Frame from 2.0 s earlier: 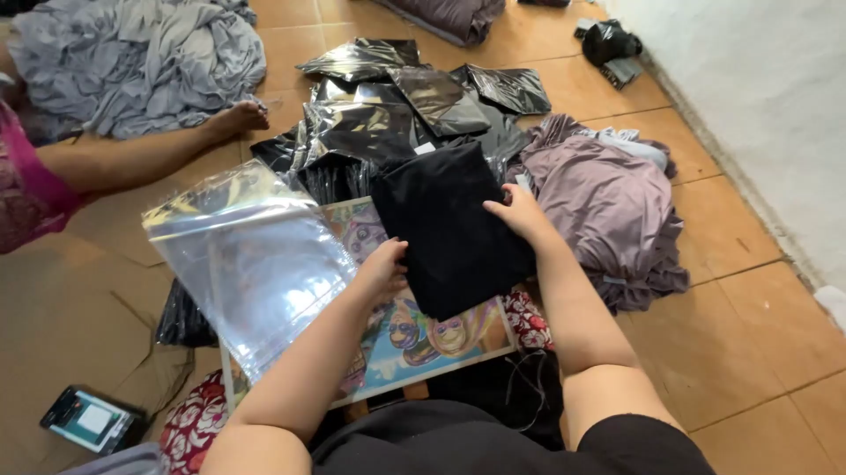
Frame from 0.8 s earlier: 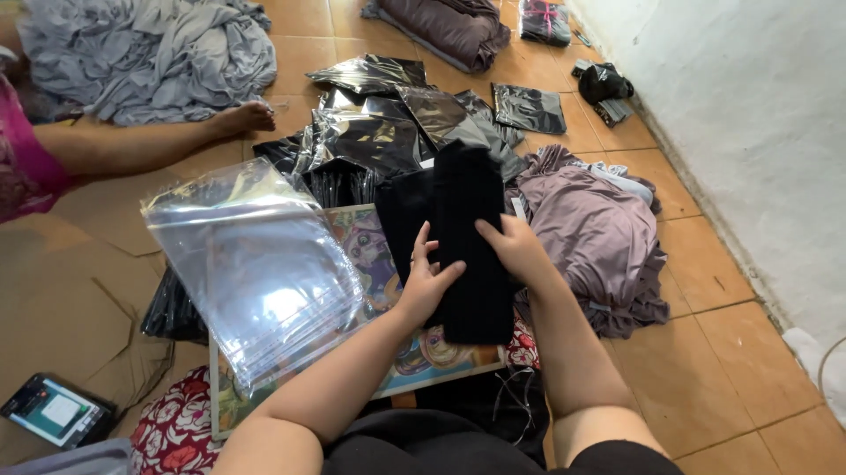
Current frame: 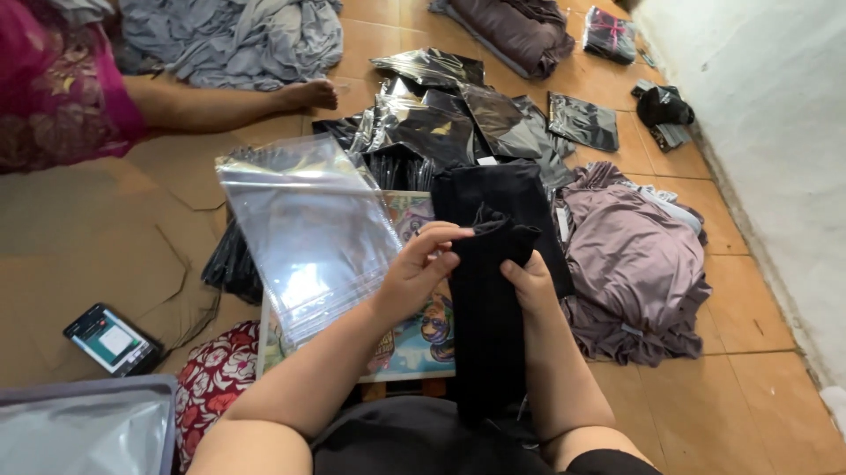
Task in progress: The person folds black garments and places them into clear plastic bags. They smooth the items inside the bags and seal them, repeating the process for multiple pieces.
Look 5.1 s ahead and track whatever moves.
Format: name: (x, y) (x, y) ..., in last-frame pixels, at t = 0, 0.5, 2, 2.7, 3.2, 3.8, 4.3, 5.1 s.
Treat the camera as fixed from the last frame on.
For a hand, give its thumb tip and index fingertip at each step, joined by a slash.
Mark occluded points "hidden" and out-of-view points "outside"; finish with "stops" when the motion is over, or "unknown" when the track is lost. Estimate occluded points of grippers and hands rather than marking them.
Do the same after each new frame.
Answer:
folded black garment: (492, 314) (525, 332) (551, 327) (508, 296) (488, 297) (465, 319) (465, 318) (437, 334)
clear plastic bag: (311, 235) (311, 235) (311, 235) (326, 230) (326, 231) (325, 234) (326, 236) (354, 224)
left hand: (457, 257)/(467, 231) (483, 261)/(490, 229) (372, 274)/(376, 266) (345, 275)/(341, 272) (350, 273)/(351, 265) (376, 279)/(368, 279) (382, 286)/(369, 274) (403, 274)/(408, 269)
right hand: (500, 262)/(498, 254) (540, 279)/(545, 274) (561, 268)/(555, 260) (481, 229)/(472, 234) (454, 231)/(442, 234) (432, 255)/(425, 255) (427, 255)/(419, 256) (401, 265)/(400, 268)

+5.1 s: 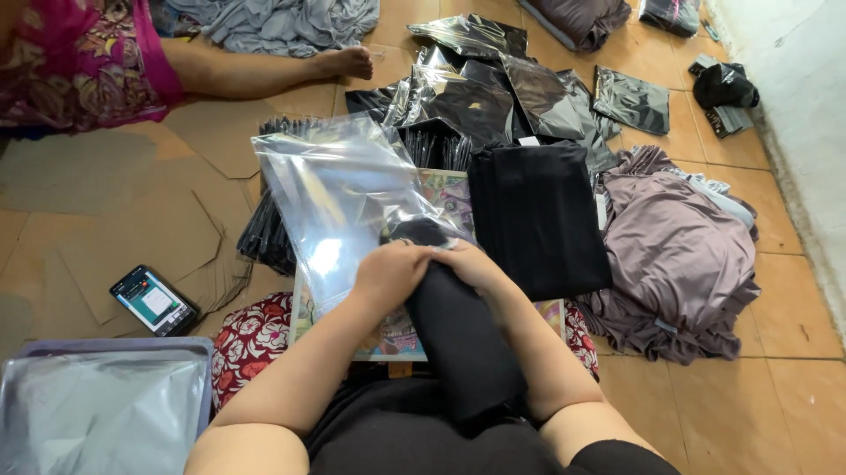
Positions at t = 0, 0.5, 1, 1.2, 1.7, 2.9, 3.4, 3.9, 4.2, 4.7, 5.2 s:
folded black garment: (456, 323) (404, 255) (415, 274) (407, 279) (392, 267) (385, 254) (391, 259) (390, 271) (396, 292) (401, 293) (404, 301)
clear plastic bag: (377, 205) (398, 215) (370, 214) (359, 223) (363, 231) (358, 219) (380, 215) (381, 222) (385, 243) (396, 270) (401, 283)
left hand: (425, 260)/(431, 256) (475, 300)/(474, 290) (378, 250)/(377, 230) (359, 254)/(362, 239) (326, 249)/(326, 252) (322, 246)/(321, 244) (323, 241)/(316, 224) (331, 281)/(324, 272) (327, 315)/(343, 305) (334, 349)/(341, 355) (330, 387)/(331, 396)
right hand: (423, 250)/(422, 252) (412, 208)/(409, 218) (378, 207)/(392, 209) (367, 214)/(367, 199) (389, 255)/(372, 233) (323, 242)/(311, 213) (457, 251)/(456, 241) (455, 280)/(450, 276) (464, 310)/(455, 313) (470, 327)/(463, 332) (481, 364)/(476, 371)

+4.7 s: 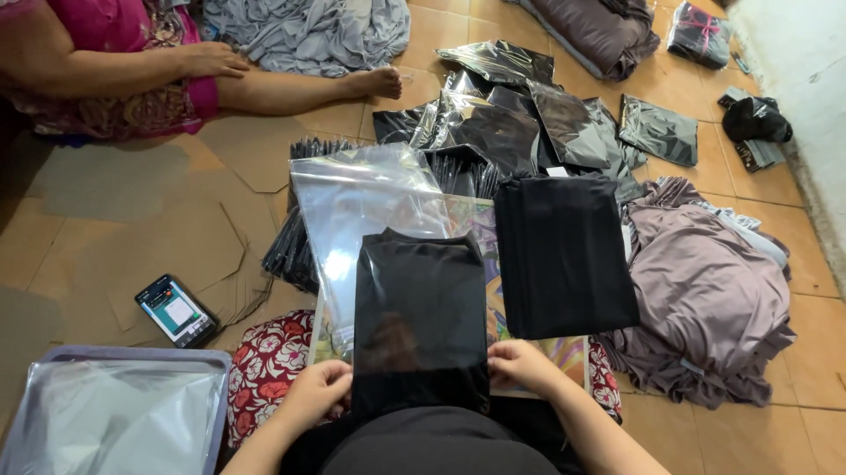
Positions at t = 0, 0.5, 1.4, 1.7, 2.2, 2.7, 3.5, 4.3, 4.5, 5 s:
folded black garment: (420, 323) (423, 332) (405, 238) (403, 238) (398, 218) (406, 220) (362, 295) (389, 245) (418, 243) (415, 248)
clear plastic bag: (418, 301) (423, 316) (405, 238) (403, 238) (398, 228) (407, 244) (380, 285) (399, 248) (425, 247) (422, 252)
left hand: (351, 378)/(358, 385) (346, 419)/(346, 427) (349, 324)/(349, 319) (345, 320)/(349, 326) (347, 307)/(350, 309) (347, 278)/(348, 293) (416, 146)/(418, 146) (484, 280)/(469, 241) (496, 299)/(498, 255) (493, 302)/(494, 260)
right hand: (489, 362)/(482, 366) (499, 402)/(494, 409) (477, 303)/(472, 294) (469, 301)/(464, 305) (457, 290)/(459, 294) (497, 265)/(500, 267) (509, 310)/(488, 313) (642, 365)/(645, 359) (587, 360)/(598, 359) (605, 364)/(598, 362)

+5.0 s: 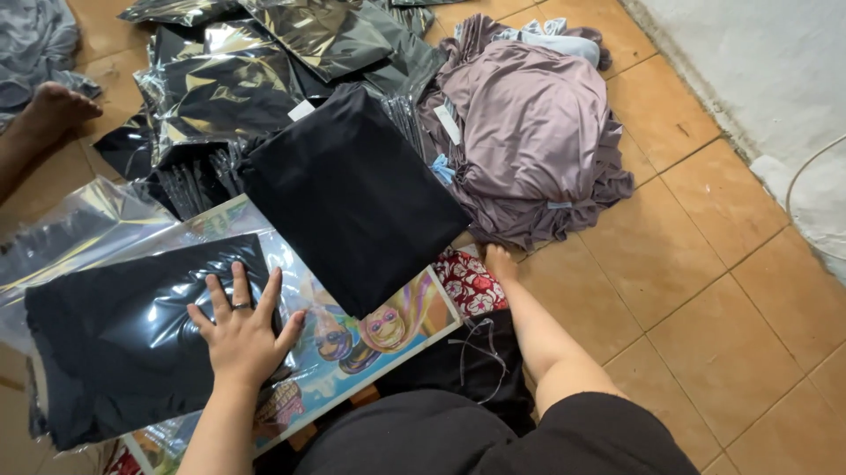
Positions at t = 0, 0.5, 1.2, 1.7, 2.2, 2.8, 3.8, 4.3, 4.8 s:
folded black garment: (152, 338) (161, 346) (154, 334) (158, 332) (166, 331) (123, 362) (83, 413) (120, 377) (178, 343)
clear plastic bag: (168, 334) (176, 344) (169, 333) (175, 333) (184, 333) (139, 361) (107, 405) (109, 396) (192, 341)
black brand label card: hidden hidden (540, 207) (438, 229) (342, 261) (296, 352) hidden hidden (244, 352)
left hand: (302, 316)/(277, 271) (302, 315)/(280, 274) (301, 338)/(289, 291) (313, 369)/(279, 345) (327, 387)/(295, 363) (245, 383)/(247, 387) (228, 414)/(230, 402) (260, 405)/(261, 391) (80, 367)/(47, 366)
right hand: (492, 252)/(488, 252) (473, 257)/(465, 245) (537, 218)/(545, 219) (450, 218)/(451, 197) (360, 254)/(360, 238) (338, 349)/(307, 333) (231, 408)/(224, 394) (245, 372)/(195, 376) (262, 365)/(244, 342)

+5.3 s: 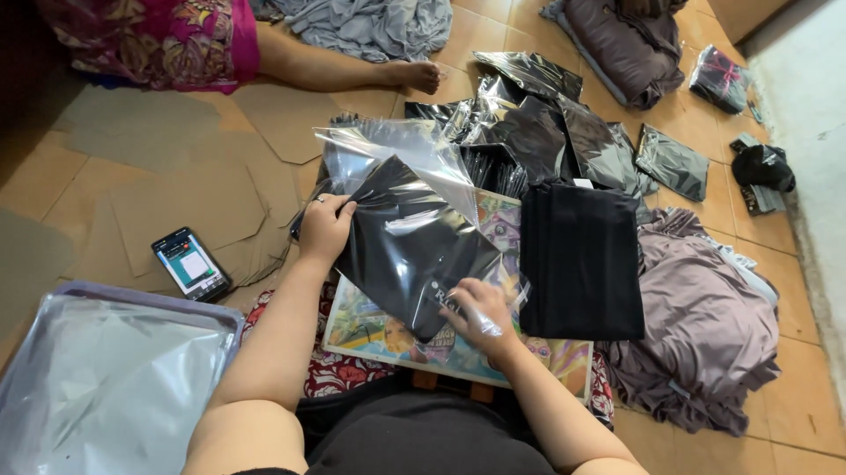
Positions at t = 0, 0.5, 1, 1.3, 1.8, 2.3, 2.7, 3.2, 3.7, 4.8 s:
folded black garment: (410, 247) (425, 256) (420, 255) (419, 242) (421, 255) (414, 254) (413, 257) (418, 260) (406, 251) (403, 264)
clear plastic bag: (420, 253) (432, 263) (428, 262) (429, 249) (431, 264) (427, 266) (426, 269) (428, 274) (422, 270) (419, 276)
black brand label card: (443, 296) (449, 311) (476, 268) (475, 252) hidden hidden hidden (411, 268) (397, 266) (405, 276)
left hand: (352, 200)/(351, 199) (372, 204)/(371, 186) (371, 206)/(373, 189) (364, 203)/(364, 184) (374, 210)/(375, 190) (372, 209)/(374, 191) (369, 210)/(372, 191) (372, 214)/(376, 188) (427, 283)/(416, 292) (455, 303)/(441, 306)
right hand: (441, 312)/(450, 297) (452, 324)/(450, 301) (479, 288)/(464, 278) (464, 291)/(475, 261) (436, 287)/(438, 246) (453, 262)/(441, 240) (456, 304)/(436, 296) (421, 305)/(400, 285) (422, 304)/(408, 282) (436, 312)/(422, 294)

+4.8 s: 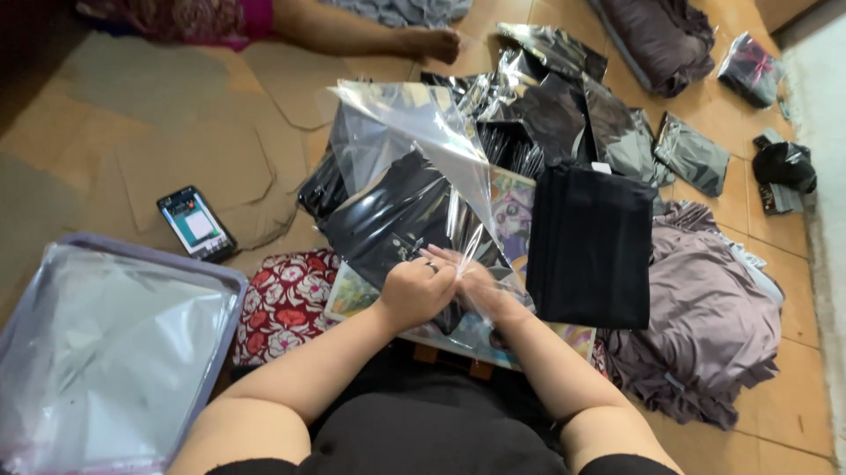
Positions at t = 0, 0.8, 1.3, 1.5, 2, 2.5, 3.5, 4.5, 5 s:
folded black garment: (407, 235) (417, 240) (414, 236) (418, 233) (430, 237) (421, 224) (408, 215) (420, 221) (420, 223)
clear plastic bag: (423, 248) (433, 256) (431, 250) (432, 248) (440, 254) (431, 238) (423, 226) (430, 238) (432, 237)
black brand label card: (408, 248) (404, 240) (401, 234) (403, 236) (405, 233) (393, 217) (380, 193) hidden hidden
left hand: (458, 276)/(444, 279) (461, 289)/(446, 291) (462, 284)/(444, 288) (456, 284)/(441, 288) (385, 205)/(388, 192) (362, 164)/(368, 167) (361, 163)/(362, 166) (401, 199)/(400, 171) (427, 238)/(422, 188)
right hand: (438, 286)/(424, 268) (419, 264)/(408, 242) (400, 260)/(401, 234) (427, 289)/(412, 263) (409, 270)/(412, 219) (388, 241)/(387, 189) (368, 209)/(376, 162) (397, 266)/(388, 231) (522, 318)/(517, 316)

